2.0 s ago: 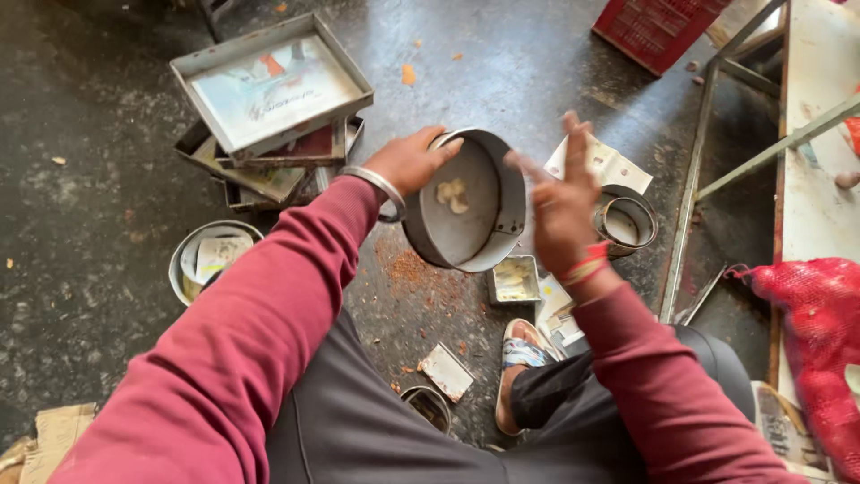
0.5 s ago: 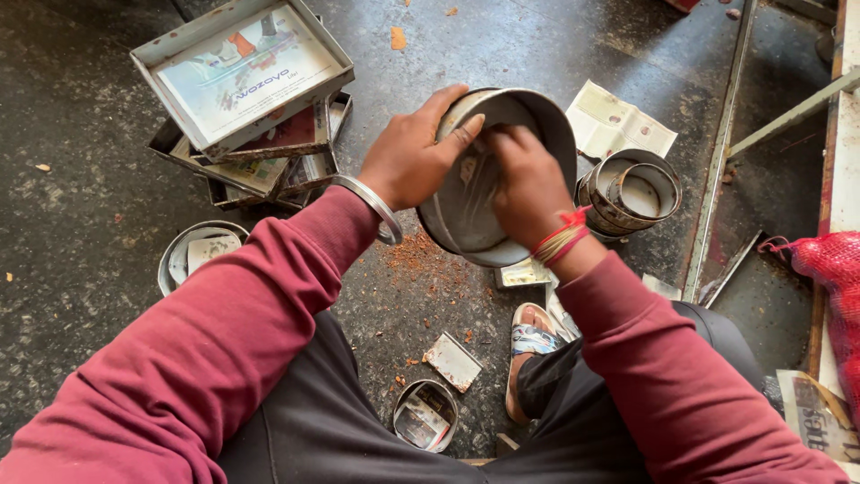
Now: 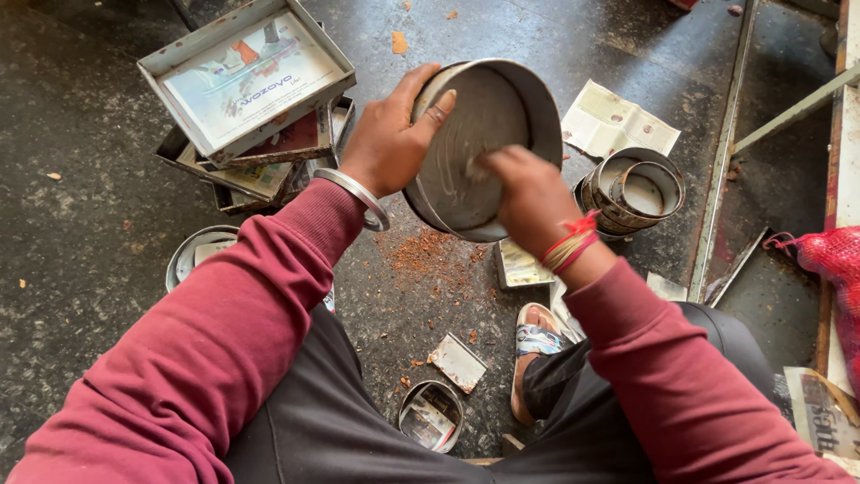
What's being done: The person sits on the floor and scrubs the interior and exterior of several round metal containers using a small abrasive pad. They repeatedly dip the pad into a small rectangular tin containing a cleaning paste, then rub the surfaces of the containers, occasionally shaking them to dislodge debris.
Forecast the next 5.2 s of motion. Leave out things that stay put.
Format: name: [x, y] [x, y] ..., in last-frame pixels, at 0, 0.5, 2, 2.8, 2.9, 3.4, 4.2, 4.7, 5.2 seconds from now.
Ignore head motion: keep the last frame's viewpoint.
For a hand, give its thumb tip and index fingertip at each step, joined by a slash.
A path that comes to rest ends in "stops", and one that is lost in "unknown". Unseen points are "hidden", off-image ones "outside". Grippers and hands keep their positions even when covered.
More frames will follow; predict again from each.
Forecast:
large round metal pan: [484, 148] [478, 136] [499, 152] [491, 82] [487, 88] [410, 191] [442, 171] [428, 178] [488, 74]
small greasy scrubbing pad: [477, 167] [462, 177] hidden hidden hidden hidden [443, 227] hidden hidden
left hand: [447, 100]/[434, 68] [448, 88]/[426, 56] [469, 128]/[478, 51] [445, 121]/[402, 25] [447, 90]/[419, 33] [370, 146]/[395, 116] [415, 129]/[416, 94] [406, 130]/[401, 125] [434, 67]/[410, 46]
right hand: [512, 184]/[479, 160] [490, 202]/[462, 168] [434, 245]/[438, 180] [431, 191]/[412, 163] [417, 182]/[402, 156] [409, 293]/[402, 280] [434, 261]/[441, 225] [401, 287]/[387, 257] [427, 167]/[418, 150]

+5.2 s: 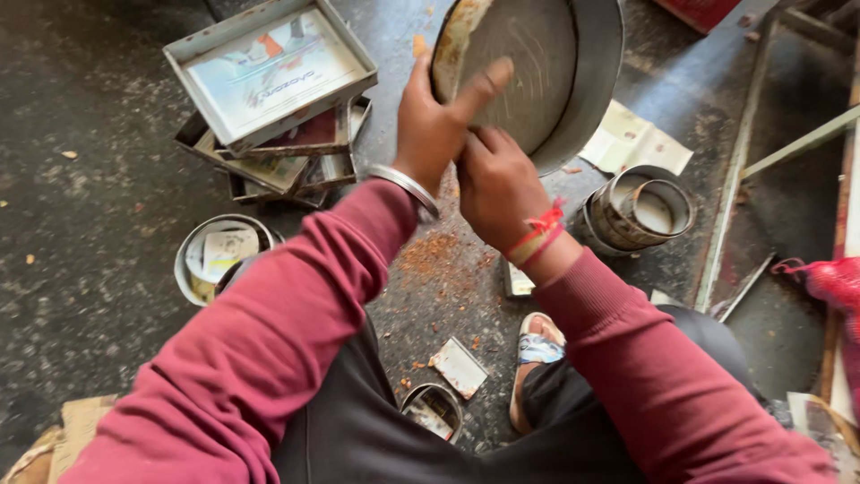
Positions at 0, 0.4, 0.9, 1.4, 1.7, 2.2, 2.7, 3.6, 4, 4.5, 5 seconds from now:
large round metal pan: [528, 74] [458, 141] [477, 67] [481, 98] [495, 87] [510, 99] [386, 216] [395, 195] [398, 216] [394, 212] [394, 219]
small greasy scrubbing pad: hidden hidden hidden hidden hidden hidden hidden [522, 216] [518, 222] [494, 208] [494, 208]
left hand: [477, 64]/[452, 43] [411, 104]/[415, 113] [440, 72]/[423, 58] [409, 55]/[403, 30] [447, 71]/[445, 75] [485, 93]/[452, 51] [381, 148]/[391, 143] [402, 159]/[411, 122] [409, 193]/[425, 145] [424, 210]/[439, 159] unknown
right hand: [462, 161]/[455, 143] [428, 235]/[430, 226] [437, 159]/[432, 148] [460, 200]/[440, 180] [441, 164]/[441, 156] [455, 130]/[459, 127] [428, 313]/[414, 300] [566, 166]/[524, 210] [546, 239]/[528, 228] [532, 236]/[513, 226] [529, 242]/[512, 224]

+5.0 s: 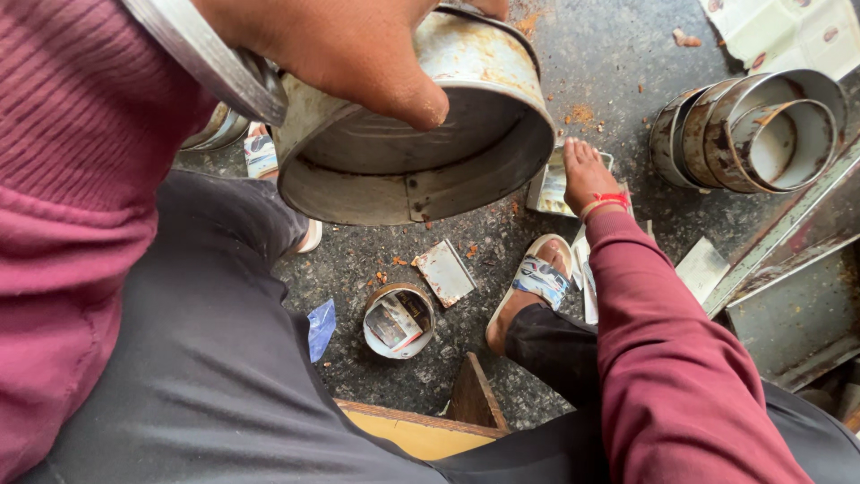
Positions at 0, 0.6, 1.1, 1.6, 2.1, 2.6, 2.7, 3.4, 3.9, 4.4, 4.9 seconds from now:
large round metal pan: [383, 119] [380, 133] [377, 137] [374, 140] [443, 133] [448, 101] [447, 115] [595, 72] [707, 142] [681, 174] [683, 207]
paper sheet with yellow spot: [601, 245] [601, 245] [601, 245] [601, 245] [610, 195] [636, 195] [666, 211] hidden hidden hidden hidden
right hand: [579, 172]/[569, 138] [581, 163]/[578, 123] [645, 166]/[658, 150] [582, 252]/[600, 235] [564, 237]/[588, 213] [628, 220]/[631, 221] [666, 216]/[662, 223] outside [600, 235]/[562, 148] [634, 268]/[651, 175] [549, 268]/[589, 143]

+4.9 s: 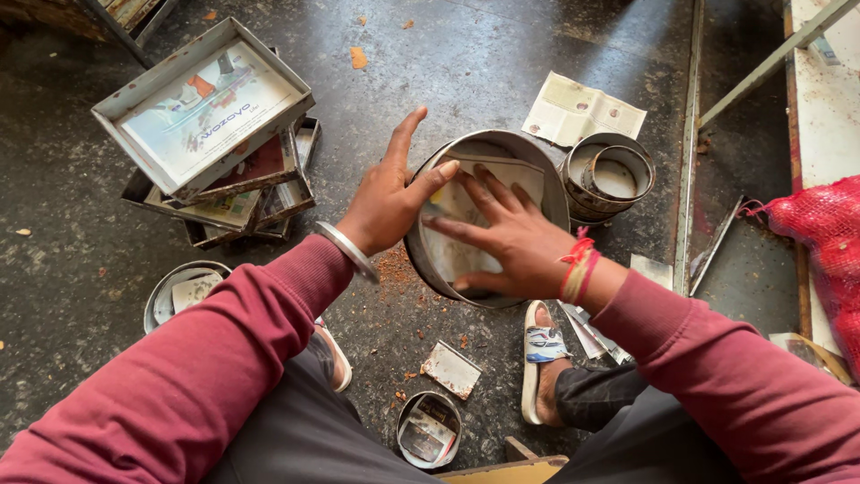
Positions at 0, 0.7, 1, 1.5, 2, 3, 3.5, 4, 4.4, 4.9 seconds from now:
large round metal pan: [486, 218] [485, 239] [490, 244] [487, 243] [470, 234] [442, 231] [421, 219] [330, 259] [272, 243] [188, 286]
paper sheet with yellow spot: [478, 218] [470, 249] [483, 246] [472, 255] [463, 235] [437, 240] [402, 238] [310, 275] [248, 257] [183, 296]
left hand: [447, 170]/[417, 108] [463, 187]/[431, 109] [468, 186]/[437, 106] [464, 193]/[437, 116] [455, 177]/[422, 95] [420, 193]/[404, 122] [377, 179]/[362, 111] [287, 162]/[237, 114] [406, 215]/[388, 126] [399, 192]/[374, 159]
right hand: [463, 279]/[435, 215] [476, 274]/[450, 195] [474, 251]/[463, 239] [471, 248]/[457, 224] [478, 268]/[456, 257] [489, 209]/[490, 185] [489, 227]/[480, 230] [376, 266]/[372, 276] [309, 276]/[316, 291] [391, 284]/[397, 273]

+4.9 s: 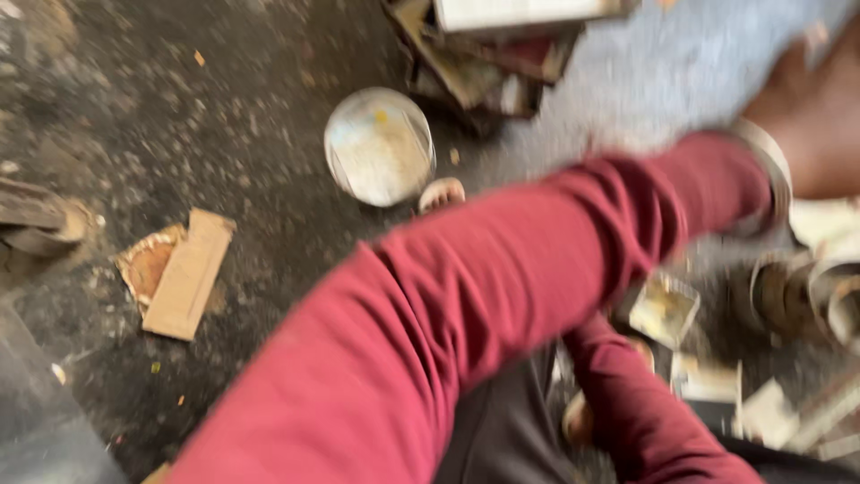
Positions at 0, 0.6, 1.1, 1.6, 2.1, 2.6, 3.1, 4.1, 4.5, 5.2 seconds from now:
small stained round metal pan: [844, 307] [844, 307] [844, 307] [810, 280] [794, 285] [852, 217] outside outside outside outside
left hand: [742, 208]/[729, 152] [811, 208]/[749, 175] [813, 230]/outside [767, 239]/outside [751, 233]/[859, 156] [741, 238]/[824, 158] outside [835, 236]/[806, 171] [847, 240]/[828, 163] [841, 245]/[823, 168]
right hand: [536, 251]/[543, 244] [691, 294]/[692, 286] [845, 332]/[844, 334] [784, 279]/[790, 287] [775, 277]/[794, 280] outside outside outside outside outside

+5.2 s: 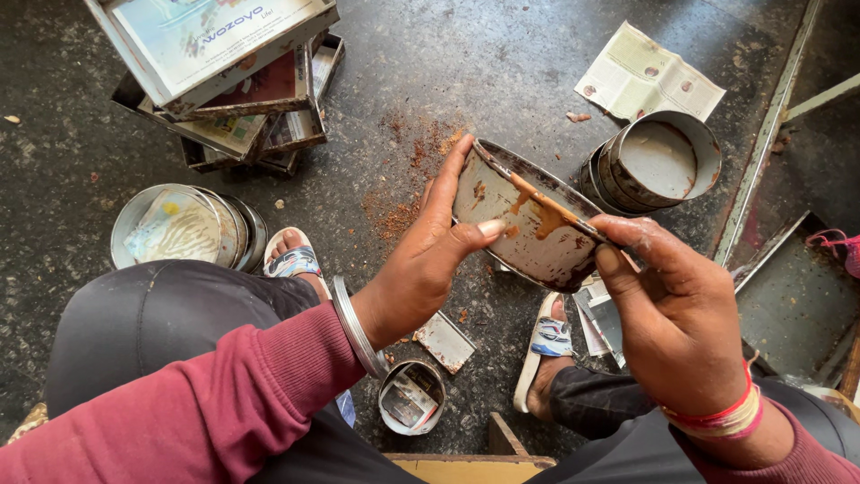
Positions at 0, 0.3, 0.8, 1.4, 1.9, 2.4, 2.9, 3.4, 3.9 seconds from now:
small stained round metal pan: [531, 215] [524, 221] [526, 221] [521, 222] [522, 224] [526, 235] [523, 239] [520, 234] [527, 225]
left hand: [486, 227]/[465, 138] [488, 220]/[466, 141] [484, 222]/[466, 143] [480, 216]/[466, 142] [481, 214]/[466, 142] [493, 221]/[478, 154] [495, 223]/[484, 156] [500, 221]/[483, 147] [486, 204]/[486, 143]
right hand: [600, 256]/[589, 228] [590, 262]/[581, 232] [590, 257]/[581, 227] [584, 261]/[574, 230] [578, 269]/[569, 238] [578, 283]/[572, 250] [573, 287]/[565, 252] [575, 287]/[565, 253] [583, 267]/[576, 234]

